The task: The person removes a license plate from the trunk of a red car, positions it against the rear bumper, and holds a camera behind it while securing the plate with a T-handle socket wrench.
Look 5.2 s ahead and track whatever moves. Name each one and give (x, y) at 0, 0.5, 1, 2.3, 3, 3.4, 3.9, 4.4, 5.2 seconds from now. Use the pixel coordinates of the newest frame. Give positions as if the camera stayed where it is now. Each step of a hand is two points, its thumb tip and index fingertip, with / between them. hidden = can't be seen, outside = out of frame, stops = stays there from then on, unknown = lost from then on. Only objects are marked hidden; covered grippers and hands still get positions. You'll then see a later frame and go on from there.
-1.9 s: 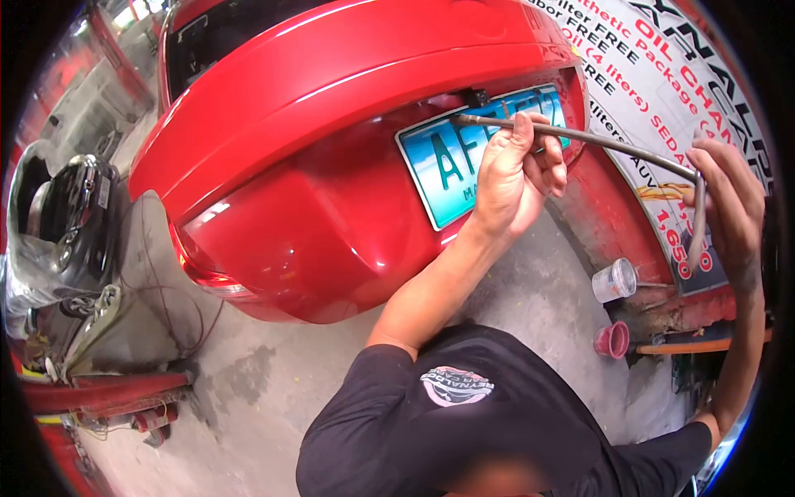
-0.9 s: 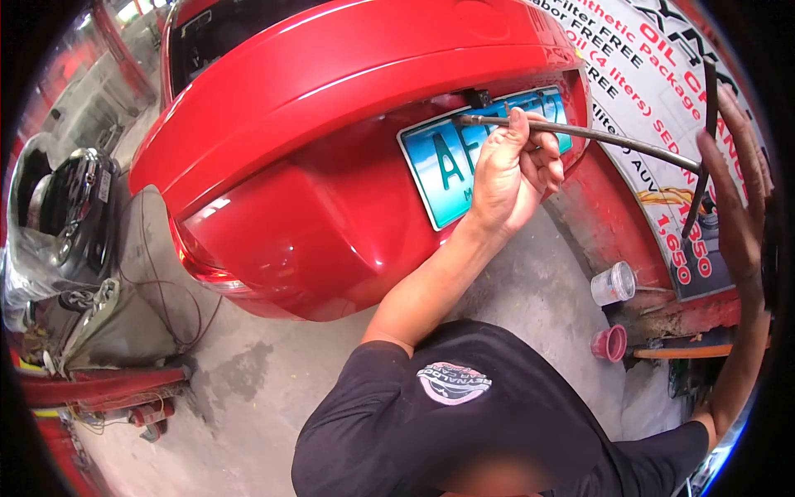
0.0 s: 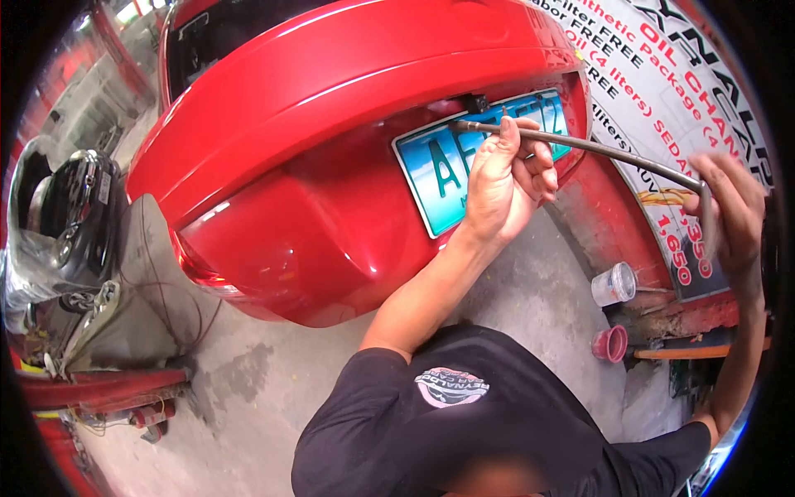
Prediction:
T-handle socket wrench: (609, 150) (608, 149) (597, 152) (599, 152) (610, 148) (611, 148) (613, 145) (594, 139) (600, 148)
left hand: (492, 114)/(531, 127) (495, 114)/(530, 127) (496, 118)/(527, 125) (494, 116)/(522, 125) (488, 115)/(522, 129) (494, 116)/(525, 126) (500, 114)/(529, 125) (497, 113)/(529, 127) (511, 118)/(543, 134)
right hand: (702, 188)/(696, 151) (703, 190)/(698, 132) (719, 199)/(713, 144) (706, 181)/(706, 139) (699, 180)/(703, 176) (696, 186)/(697, 178) (703, 196)/(695, 149) (671, 155)/(679, 141) (675, 168)/(670, 135)

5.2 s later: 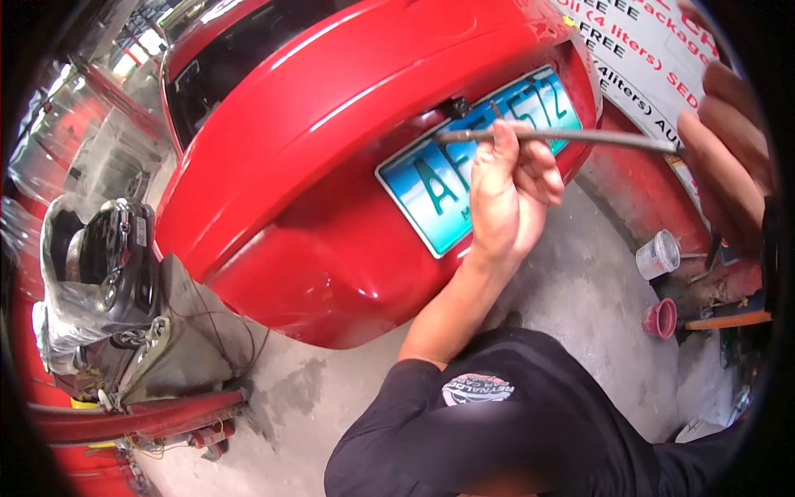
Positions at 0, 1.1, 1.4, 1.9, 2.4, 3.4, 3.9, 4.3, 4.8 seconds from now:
T-handle socket wrench: (590, 135) (656, 87) (659, 86) (662, 77) (657, 76) (671, 80) (676, 82) (672, 81) (662, 82)
left hand: (484, 122)/(524, 132) (591, 71)/(606, 78) (590, 70)/(611, 71) (612, 60)/(634, 68) (619, 60)/(638, 67) (630, 65)/(644, 67) (628, 67)/(643, 70) (629, 66)/(642, 71) (619, 66)/(635, 70)
right hand: (686, 140)/(672, 101) (707, 95)/(694, 79) (707, 89)/(696, 66) (712, 84)/(692, 41) (704, 94)/(700, 79) (710, 79)/(714, 77) unknown

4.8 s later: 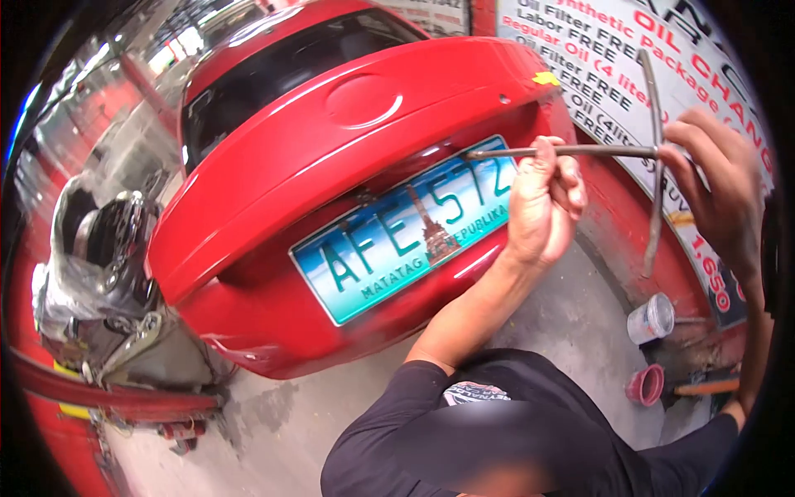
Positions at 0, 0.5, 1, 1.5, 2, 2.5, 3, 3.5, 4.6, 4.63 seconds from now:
T-handle socket wrench: (590, 149) (576, 144) (563, 140) (557, 144) (573, 135) (558, 141) (569, 141) (577, 141) (621, 133) (622, 132)
left hand: (532, 135)/(558, 137) (524, 133)/(549, 136) (516, 129)/(542, 137) (513, 135)/(541, 140) (512, 135)/(539, 144) (507, 133)/(540, 144) (512, 133)/(539, 143) (517, 133)/(545, 138) (586, 162)/(570, 145) (592, 161)/(571, 134)
right hand: (672, 163)/(676, 143) (672, 110)/(665, 91) (674, 117)/(646, 93) (673, 112)/(649, 68) (683, 128)/(662, 93) (668, 132)/(664, 101) (661, 135)/(649, 107) (657, 142)/(657, 121) (644, 111)/(629, 116) (644, 110)/(624, 107)

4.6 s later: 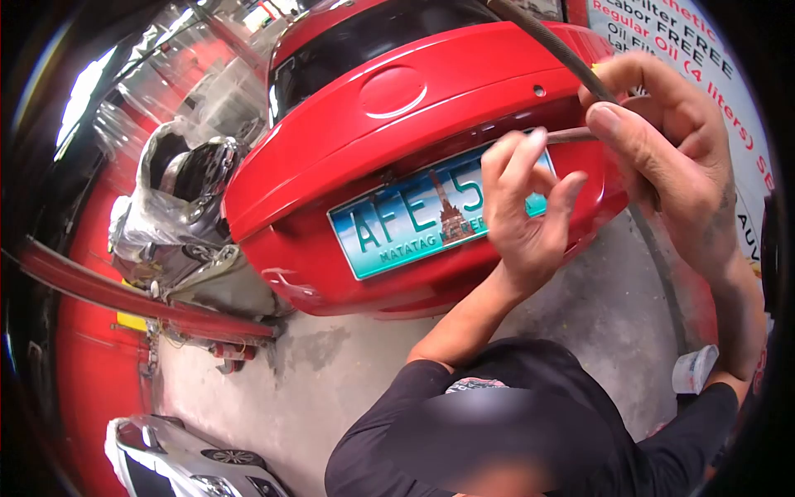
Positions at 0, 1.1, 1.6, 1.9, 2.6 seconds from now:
T-handle socket wrench: (574, 134) (563, 141) (559, 138) (544, 143) (536, 149)
left hand: (574, 168)/(545, 134) (544, 138)/(540, 118) (546, 144)/(535, 121) (543, 150)/(530, 126) (546, 157)/(529, 133)
right hand: (604, 102)/(588, 100) (608, 87)/(554, 98) (649, 109)/(609, 70) (580, 145)/(580, 100) (562, 174)/(591, 119)

